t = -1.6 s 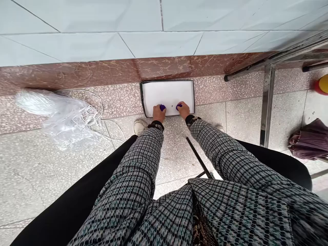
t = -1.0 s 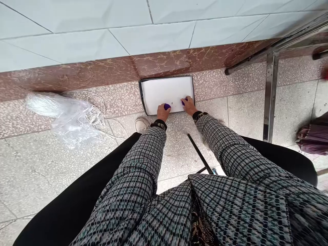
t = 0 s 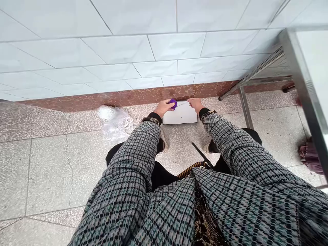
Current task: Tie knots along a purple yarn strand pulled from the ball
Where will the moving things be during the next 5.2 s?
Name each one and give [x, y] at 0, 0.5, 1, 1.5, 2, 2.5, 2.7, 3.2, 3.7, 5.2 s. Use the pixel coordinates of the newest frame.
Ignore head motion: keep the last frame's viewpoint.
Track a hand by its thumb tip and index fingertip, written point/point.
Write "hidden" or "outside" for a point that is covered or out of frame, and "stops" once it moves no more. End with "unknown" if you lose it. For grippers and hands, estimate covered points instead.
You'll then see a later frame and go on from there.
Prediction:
purple yarn ball: [173, 104] [178, 103] [185, 106] [180, 98] [180, 95] [181, 95] [180, 96] [183, 100] [187, 102] [203, 75]
purple yarn ball: [186, 115] [178, 116] stops
left hand: [176, 104]/[175, 101] [177, 108]/[182, 92] [184, 111]/[189, 96] [178, 101]/[182, 91] [177, 98]/[183, 89] [182, 99]/[183, 91] [179, 100]/[182, 91] [181, 103]/[186, 95] [180, 93]/[186, 97] [185, 103]/[183, 106]

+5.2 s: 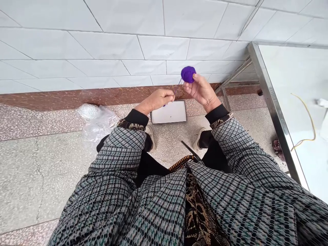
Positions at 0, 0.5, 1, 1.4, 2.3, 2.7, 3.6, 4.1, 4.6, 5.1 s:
purple yarn ball: [188, 74] [190, 75] [184, 96] [181, 95] [202, 65] [179, 110] [197, 69] [178, 103] [178, 104] [187, 79]
left hand: [173, 100]/[171, 103] [170, 94]/[167, 97] [171, 95]/[168, 99] [177, 106]/[173, 109] [171, 98]/[169, 101] [170, 94]/[166, 98] [174, 102]/[173, 105] [167, 92]/[165, 96] [174, 101]/[172, 104] [180, 112]/[177, 115]
right hand: [184, 75]/[185, 77] [186, 73]/[185, 74] [184, 96]/[182, 90] [178, 98]/[180, 91] [197, 70]/[197, 72] [180, 115]/[176, 107] [196, 68]/[195, 72] [178, 106]/[177, 99] [175, 108]/[176, 99] [182, 79]/[187, 76]

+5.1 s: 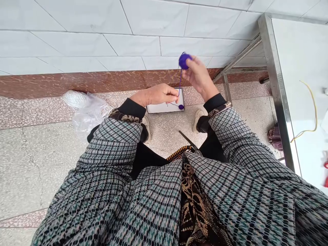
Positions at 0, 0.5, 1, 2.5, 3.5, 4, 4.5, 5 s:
purple yarn ball: [185, 61] [192, 53] [176, 84] [182, 71] [175, 92] [195, 48] [205, 41] [172, 97]
left hand: [177, 100]/[174, 104] [169, 85]/[167, 89] [164, 76]/[162, 82] [166, 81]/[165, 84] [171, 92]/[170, 95] [176, 100]/[173, 102] [170, 89]/[168, 93] [169, 82]/[163, 87]
right hand: [180, 61]/[185, 59] [190, 56]/[189, 52] [173, 87]/[170, 78] [186, 75]/[182, 62] [172, 94]/[174, 84] [190, 48]/[197, 48] [203, 45]/[201, 43] [171, 102]/[168, 96]

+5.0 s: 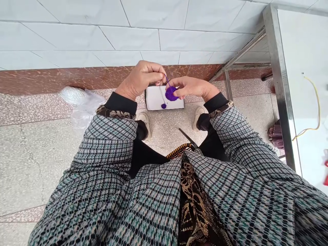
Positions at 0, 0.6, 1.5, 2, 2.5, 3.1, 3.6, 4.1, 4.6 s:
purple yarn ball: [172, 94] [179, 69] [197, 52] [213, 38] [260, 29] [177, 64] [182, 73] [227, 37] [222, 37]
left hand: [168, 78]/[162, 83] [174, 95]/[171, 98] [171, 89]/[164, 92] [173, 91]/[173, 96] [141, 77]/[145, 81] [176, 74]/[179, 69] [173, 90]/[172, 93] [173, 80]/[166, 87] [152, 85]/[153, 83]
right hand: [170, 99]/[168, 93] [174, 73]/[181, 65] unknown

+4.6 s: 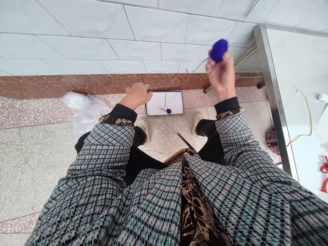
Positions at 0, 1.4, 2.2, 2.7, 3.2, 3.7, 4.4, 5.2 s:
purple yarn ball: [219, 51] [214, 39] hidden outside hidden hidden [221, 51] [300, 69]
left hand: [154, 91]/[154, 90] [167, 85]/[165, 91] [118, 10]/[115, 16] unknown
right hand: [220, 51]/[217, 49] [214, 26]/[215, 39] unknown

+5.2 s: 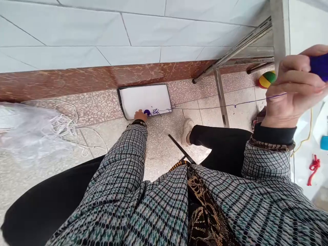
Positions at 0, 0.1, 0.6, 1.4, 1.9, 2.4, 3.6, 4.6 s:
purple yarn ball: [320, 67] [316, 69] [299, 74] [181, 118] [182, 105] [223, 77] [181, 106] [172, 103]
purple yarn ball: [147, 113] [146, 112] [145, 104] [193, 118] hidden [248, 62] [197, 142] [196, 152]
right hand: outside outside/[321, 55] [315, 55]/[315, 51] [161, 110]/[166, 115] [162, 94]/[164, 95] [230, 40]/[217, 48] [168, 86]/[162, 88] [158, 104]/[151, 96]

